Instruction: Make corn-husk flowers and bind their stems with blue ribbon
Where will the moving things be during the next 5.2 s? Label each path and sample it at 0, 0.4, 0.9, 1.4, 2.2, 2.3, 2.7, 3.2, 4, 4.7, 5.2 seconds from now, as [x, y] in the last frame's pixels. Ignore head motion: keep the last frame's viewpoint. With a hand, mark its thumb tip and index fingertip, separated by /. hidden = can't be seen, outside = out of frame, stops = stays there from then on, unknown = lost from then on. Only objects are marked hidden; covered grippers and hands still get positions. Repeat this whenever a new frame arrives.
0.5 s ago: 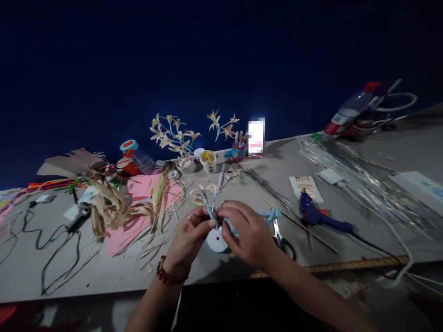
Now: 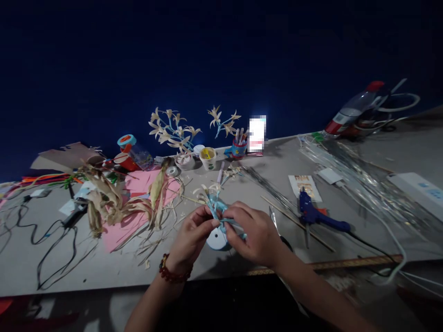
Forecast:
corn-husk flower sprig with blue stem: [211, 204] [215, 206] [216, 206] [216, 207] [213, 213] [213, 213] [213, 209] [211, 212] [198, 214] [203, 212] [197, 215]
light blue ribbon: [225, 214] [235, 226] [236, 229] [236, 237] [231, 244] [230, 245] [229, 244] [220, 206] [219, 210] [219, 209] [220, 218]
left hand: [220, 221]/[220, 215] [223, 226]/[223, 220] [225, 227]/[225, 222] [223, 228]/[223, 223] [219, 231]/[218, 226] [217, 232]/[217, 227] [217, 228]/[217, 222] [214, 221]/[211, 218] unknown
right hand: [229, 223]/[223, 221] [230, 230]/[229, 232] [230, 233]/[231, 239] [226, 232]/[229, 238] [224, 232]/[222, 234] [223, 233]/[221, 235] [221, 232]/[226, 235] [222, 225]/[220, 227] [220, 226]/[221, 230] [221, 226]/[219, 227] [221, 237]/[221, 234]

